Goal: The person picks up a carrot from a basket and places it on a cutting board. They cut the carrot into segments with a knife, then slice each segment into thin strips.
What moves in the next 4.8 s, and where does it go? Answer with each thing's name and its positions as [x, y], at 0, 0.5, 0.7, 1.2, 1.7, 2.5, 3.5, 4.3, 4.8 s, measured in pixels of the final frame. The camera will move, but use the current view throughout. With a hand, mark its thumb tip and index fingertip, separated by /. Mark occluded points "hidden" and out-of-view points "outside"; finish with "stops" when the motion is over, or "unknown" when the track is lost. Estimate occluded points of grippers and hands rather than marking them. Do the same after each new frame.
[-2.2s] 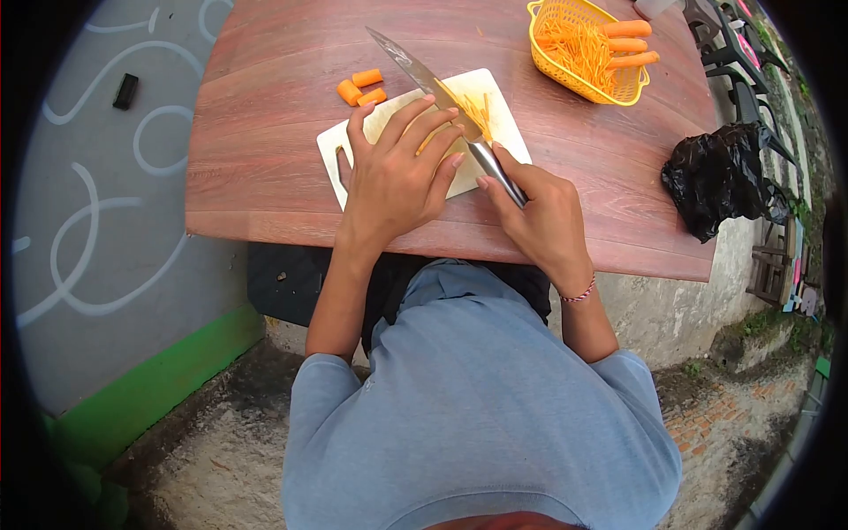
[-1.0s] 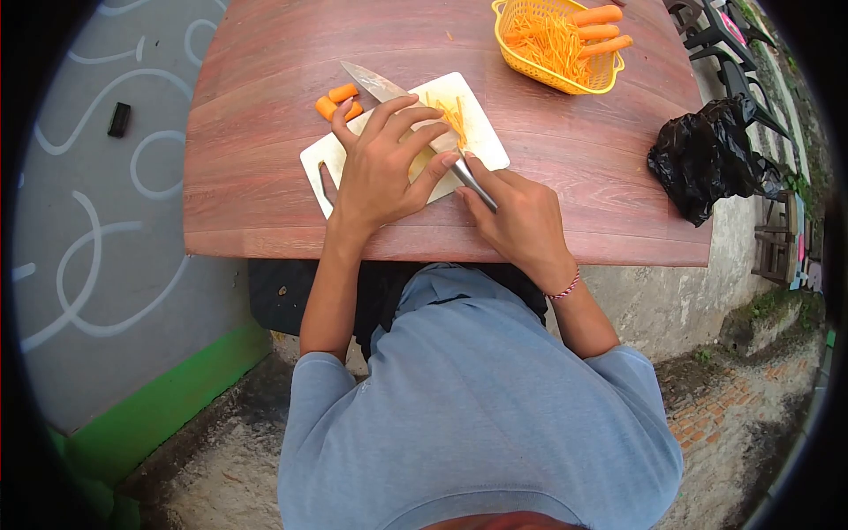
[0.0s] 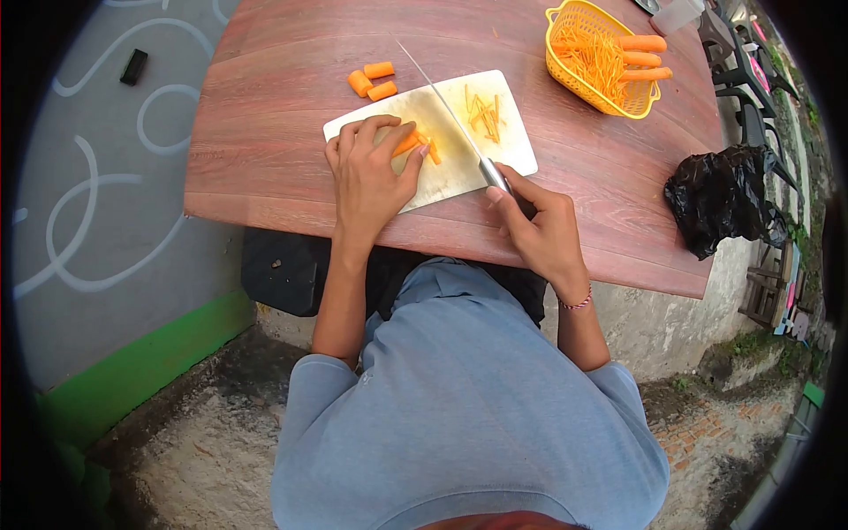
steel kitchen knife: [466, 136] [462, 141] [462, 136] [465, 139] [463, 136] [460, 142] [460, 138] [448, 117] [461, 134]
partly sliced carrot piece: [409, 142] [412, 143] [432, 142] [428, 142] [427, 142] hidden [424, 142] stops
left hand: [415, 145]/[408, 129] [422, 144]/[421, 137] [435, 127]/[434, 118] [442, 165]/[446, 150] [446, 170]/[449, 148] unknown
right hand: [491, 192]/[494, 170] [487, 198]/[493, 174] [489, 192]/[490, 170] [486, 181]/[483, 165] [485, 183]/[482, 162] [483, 192]/[486, 172] [479, 180]/[475, 162] [468, 153]/[464, 145] [482, 177]/[477, 159]

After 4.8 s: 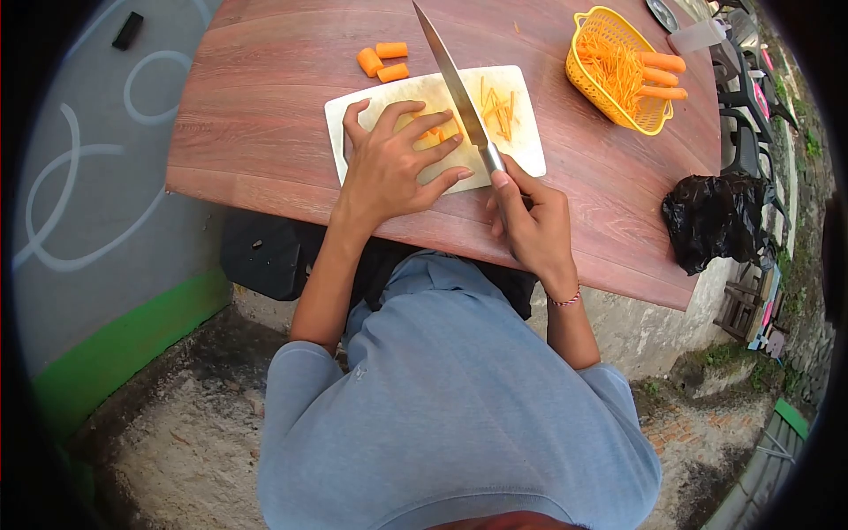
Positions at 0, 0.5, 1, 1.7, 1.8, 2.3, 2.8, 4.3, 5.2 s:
steel kitchen knife: [476, 129] [474, 136] [464, 124] [493, 124] [493, 124] [495, 128] [477, 142] [492, 149] [516, 169]
left hand: [462, 175]/[454, 144] [462, 175]/[454, 144] [464, 173]/[453, 146] [468, 172]/[465, 128] [470, 172]/[466, 122] [476, 171]/[468, 123] [459, 162]/[443, 130] [457, 138]/[459, 127] [803, 199]/[802, 194]
right hand: [494, 176]/[488, 156] [491, 183]/[486, 163] [480, 164]/[481, 150] [512, 163]/[502, 146] [512, 164]/[501, 148] [513, 165]/[500, 150] [497, 184]/[488, 167] [512, 191]/[501, 173] [527, 208]/[517, 174]

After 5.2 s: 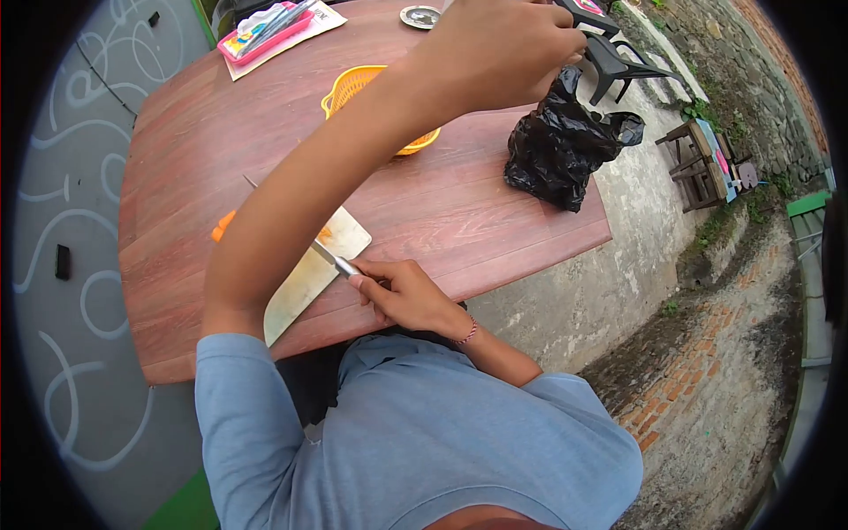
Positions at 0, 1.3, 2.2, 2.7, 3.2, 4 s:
steel kitchen knife: [331, 257] [315, 252] [305, 261] [303, 265] [292, 245] [299, 261]
left hand: [555, 52]/[552, 49] [281, 266]/[271, 260] [293, 270]/[285, 260] stops
right hand: [354, 279]/[339, 259] [343, 278]/[340, 262] [331, 291]/[324, 273] [328, 298]/[323, 277] [312, 269]/[308, 257] [320, 287]/[317, 269]

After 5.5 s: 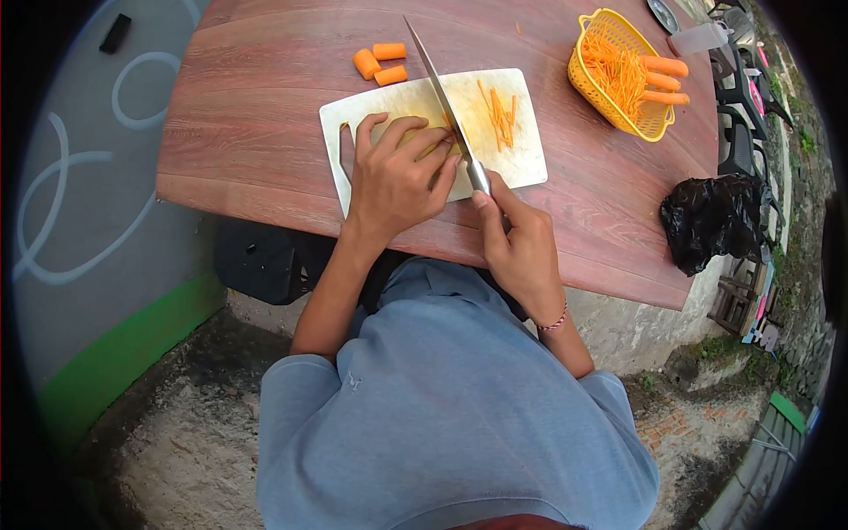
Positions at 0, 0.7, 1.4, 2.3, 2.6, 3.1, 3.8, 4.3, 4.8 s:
steel kitchen knife: [466, 150] [470, 132] [465, 103] [464, 145] [460, 145] [467, 129] [493, 135] [470, 142] [506, 126]
partly sliced carrot piece: [444, 136] [447, 139] [443, 138] [438, 142] [438, 143] [444, 143] [416, 143] [396, 143] [390, 151]
left hand: [452, 159]/[446, 147] [451, 157]/[447, 145] [453, 159]/[447, 146] [447, 159]/[447, 145] [449, 160]/[445, 148] [449, 159]/[445, 148] [455, 161]/[458, 142] [436, 167]/[437, 148] [381, 168]/[381, 136]
right hand: [479, 196]/[479, 171] [486, 177]/[478, 154] [473, 146]/[470, 128] [469, 196]/[471, 169] [463, 192]/[472, 167] [478, 171]/[470, 159] [508, 180]/[500, 158] [484, 187]/[475, 162] [517, 169]/[510, 148]

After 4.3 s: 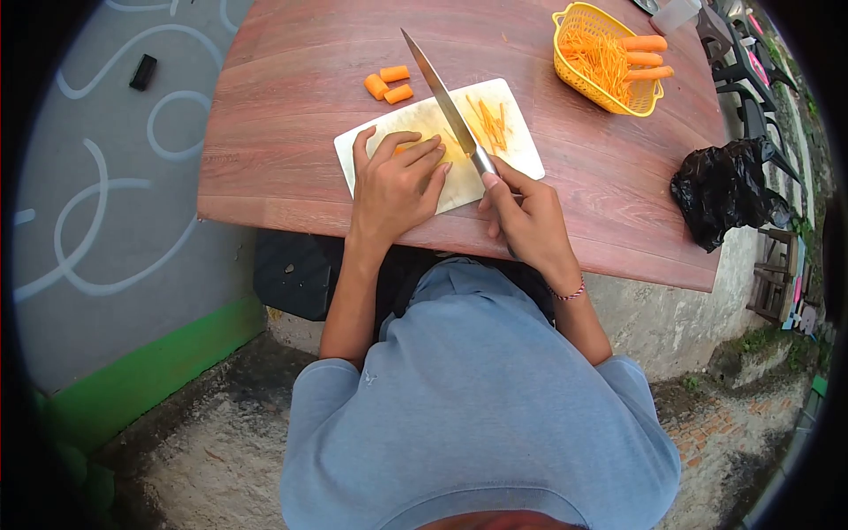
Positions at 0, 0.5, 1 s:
steel kitchen knife: [468, 140] [499, 123] [497, 135]
short carrot segment: [394, 74] [394, 74] [448, 70]
left hand: [443, 167]/[442, 151] [395, 171]/[391, 144] [432, 105]/[444, 77]
right hand: [484, 177]/[477, 159] [513, 158]/[508, 143] [507, 178]/[508, 154]

